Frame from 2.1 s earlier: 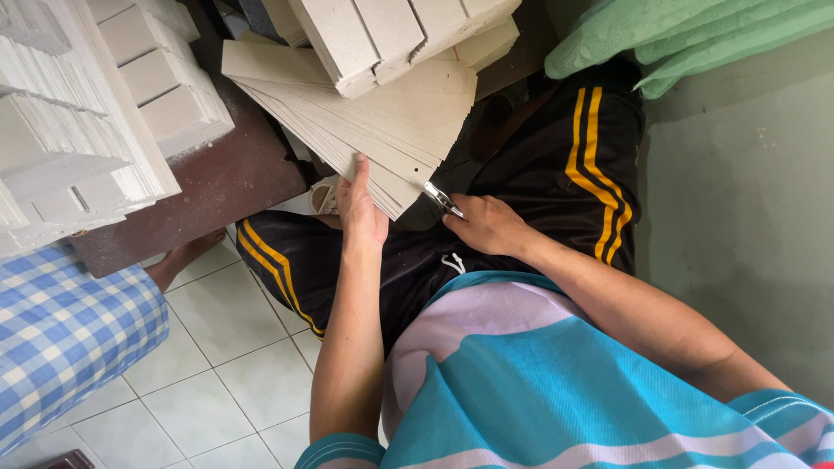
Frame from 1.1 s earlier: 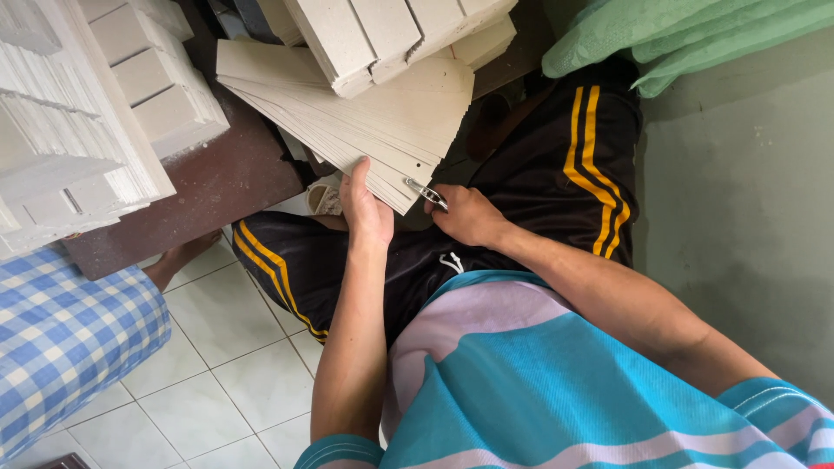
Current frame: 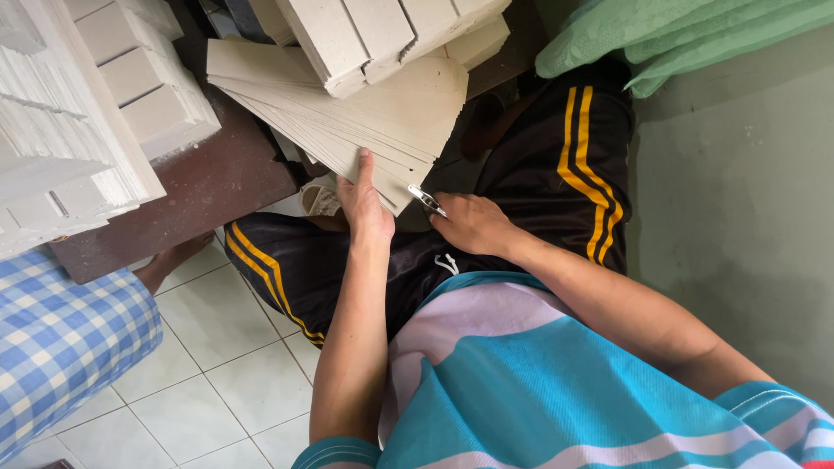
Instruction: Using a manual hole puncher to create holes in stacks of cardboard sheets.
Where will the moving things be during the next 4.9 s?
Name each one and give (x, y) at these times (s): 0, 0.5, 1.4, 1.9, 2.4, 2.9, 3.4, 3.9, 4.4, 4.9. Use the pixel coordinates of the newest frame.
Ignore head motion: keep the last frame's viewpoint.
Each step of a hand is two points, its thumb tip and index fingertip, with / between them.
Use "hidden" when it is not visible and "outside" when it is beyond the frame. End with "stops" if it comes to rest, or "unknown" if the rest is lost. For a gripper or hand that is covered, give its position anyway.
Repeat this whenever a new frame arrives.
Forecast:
metal hole puncher: (427, 201) (422, 195) (445, 192) (434, 200) (429, 204) (430, 204) (420, 200) (424, 192) (430, 188) (426, 202)
left hand: (369, 149)/(355, 146) (363, 147)/(355, 142) (343, 147)/(350, 141) (350, 163)/(350, 155) (354, 153)/(353, 147) (354, 152)/(354, 146) (354, 150)/(352, 143) (366, 159)/(362, 149) stops
right hand: (432, 213)/(448, 222) (426, 215)/(427, 213) (449, 208)/(458, 202) (437, 213)/(451, 220) (435, 215)/(452, 226) (436, 219)/(452, 228) (421, 217)/(433, 220) (432, 208)/(432, 207) (438, 204)/(444, 198) (431, 215)/(447, 221)

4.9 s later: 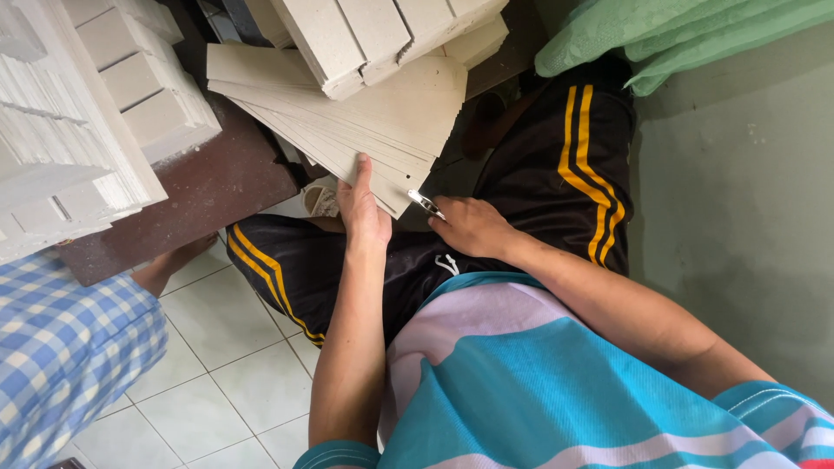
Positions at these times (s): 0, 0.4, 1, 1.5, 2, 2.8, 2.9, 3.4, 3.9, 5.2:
left hand: (368, 155)/(359, 150) (368, 152)/(358, 148) (355, 155)/(351, 146) (357, 154)/(354, 149) (332, 164)/(345, 151) (347, 170)/(354, 163) (346, 168)/(353, 161) (344, 161)/(350, 151) (351, 158)/(354, 152) (348, 152)/(350, 150)
right hand: (431, 217)/(448, 222) (422, 218)/(437, 220) (428, 215)/(426, 214) (433, 209)/(444, 211) (437, 219)/(445, 211) (425, 223)/(439, 226) (425, 222)/(438, 224) (421, 223)/(433, 220) (430, 216)/(434, 207) (417, 231)/(425, 225)

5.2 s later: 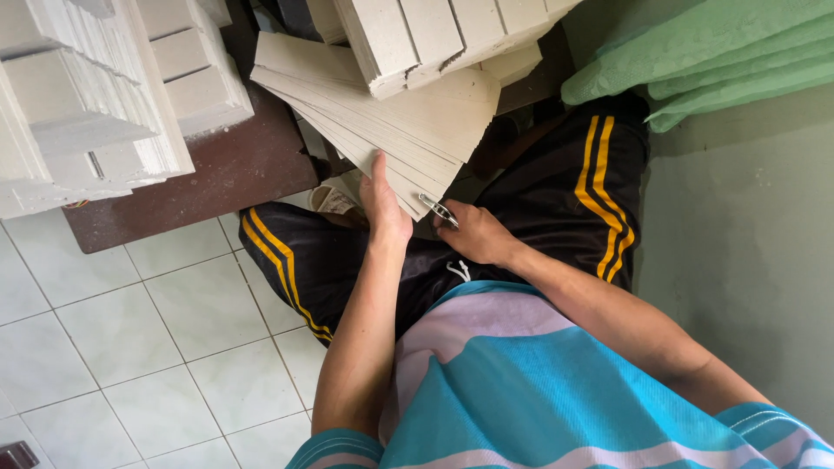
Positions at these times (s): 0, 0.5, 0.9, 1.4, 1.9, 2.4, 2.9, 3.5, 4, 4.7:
metal hole puncher: (439, 210) (445, 198) (460, 207) (458, 209) (451, 217) (437, 216) (438, 208) (442, 201) (447, 197) (437, 213)
left hand: (381, 147)/(381, 147) (386, 153)/(385, 149) (355, 155)/(369, 147) (363, 160)/(372, 149) (371, 163)/(375, 157) (374, 159)/(375, 152) (376, 157)/(378, 149) (378, 163)/(380, 158) (383, 158)/(385, 157) (383, 155)/(387, 158)
right hand: (436, 232)/(444, 228) (452, 215)/(464, 208) (462, 221)/(468, 214) (462, 227)/(466, 218) (457, 232)/(461, 230) (441, 233)/(455, 237) (434, 231)/(438, 226) (443, 222)/(459, 214) (457, 213)/(461, 197) (439, 226)/(457, 236)

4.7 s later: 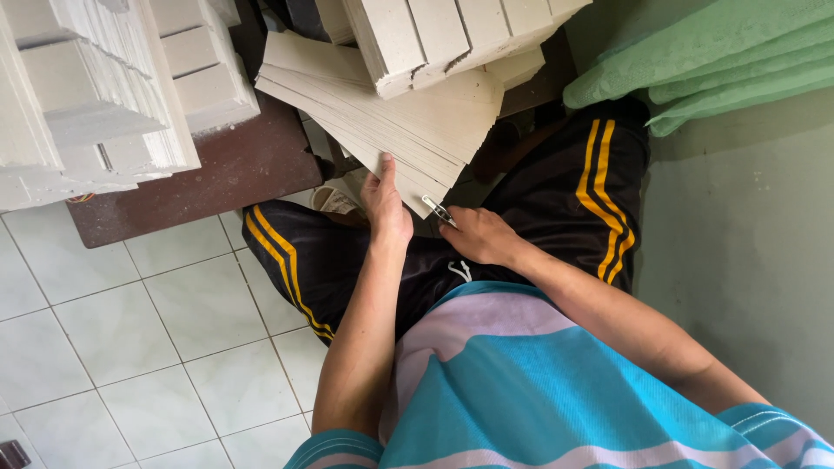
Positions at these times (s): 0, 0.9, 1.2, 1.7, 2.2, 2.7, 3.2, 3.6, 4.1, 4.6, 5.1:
metal hole puncher: (440, 212) (448, 206) (454, 217) (517, 122) (528, 81) (488, 157) (454, 173) (455, 210) (463, 208) (503, 197) (660, 48)
stack of cardboard strips: (388, 124) (387, 121) (387, 120) (384, 117) (393, 107) (379, 105) (364, 105) (353, 130) (353, 135) (410, 79) outside
left hand: (388, 155)/(391, 158) (391, 154)/(394, 151) (391, 156)/(394, 152) (392, 150)/(390, 145) (411, 134)/(401, 134) (431, 126)/(394, 134) (414, 158)/(379, 153) (391, 214)/(354, 188) (391, 204)/(354, 174) (387, 197)/(363, 156) (416, 24)/outside
right hand: (442, 226)/(460, 236) (452, 223)/(465, 221) (456, 228)/(458, 217) (505, 144)/(504, 136) (505, 82)/(504, 105) (471, 166)/(460, 175) (446, 189)/(433, 182) (448, 219)/(441, 226) (455, 218)/(448, 220) (491, 206)/(485, 206) (627, 64)/(615, 52)

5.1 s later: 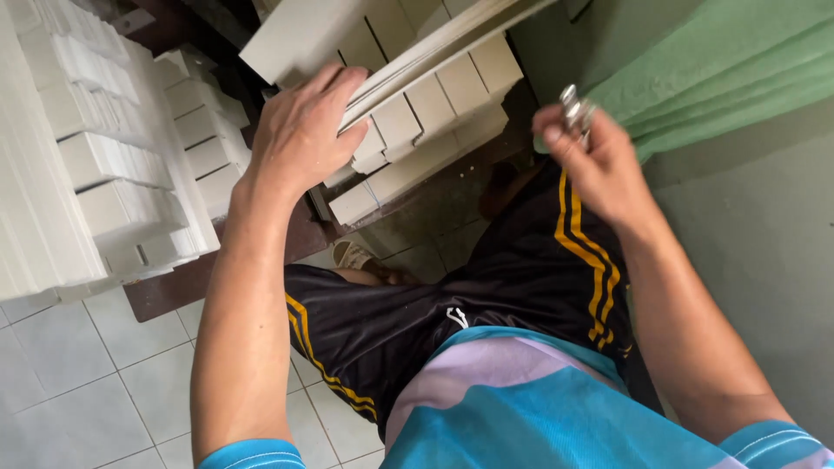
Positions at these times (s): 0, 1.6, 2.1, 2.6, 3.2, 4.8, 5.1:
metal hole puncher: (575, 115) outside outside (645, 63) (619, 95) (548, 151) (551, 150)
stack of cardboard strips: (443, 47) (378, 78) (417, 51) outside outside hidden outside
left hand: (365, 122)/(360, 73) (428, 95)/(412, 36) (411, 73)/(401, 27) outside outside unknown
right hand: (548, 131)/(539, 120) (488, 16)/outside outside (615, 69)/(615, 30) (593, 102)/(589, 71) (534, 158)/(538, 143) (536, 157)/(541, 144)

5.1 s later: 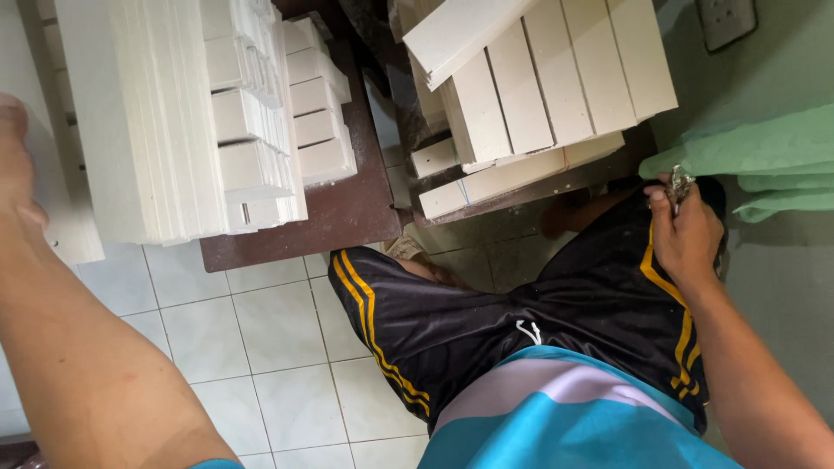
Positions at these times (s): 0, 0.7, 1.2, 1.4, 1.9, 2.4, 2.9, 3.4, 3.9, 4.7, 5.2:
metal hole puncher: (676, 188) (679, 190) (677, 189) (677, 191) (671, 185) (670, 187) (667, 186) (673, 187) (666, 188) (665, 201) (571, 263)
stack of cardboard strips: (33, 143) (38, 107) hidden hidden hidden hidden hidden hidden hidden hidden hidden
stack of cardboard strips: (459, 26) (459, 26) (459, 26) (459, 26) outside outside outside (459, 29) (416, 192) (463, 183) (453, 178)
left hand: (17, 100)/(20, 98) (7, 134)/(26, 127) (229, 81)/(205, 1) (485, 38)/outside (501, 23)/outside (505, 18)/outside (504, 16)/outside (472, 102)/(425, 63) (444, 239)/(422, 233) (493, 204)/(507, 202) (476, 212)/(498, 200)
right hand: (660, 192)/(662, 179) (665, 194)/(667, 182) (664, 192)/(663, 186) (667, 196)/(663, 184) (665, 194)/(666, 191) (663, 195)/(663, 189) (662, 195)/(663, 191) (662, 191)/(668, 192) (654, 193)/(664, 212) (645, 202)/(651, 209) (561, 277)/(567, 279)

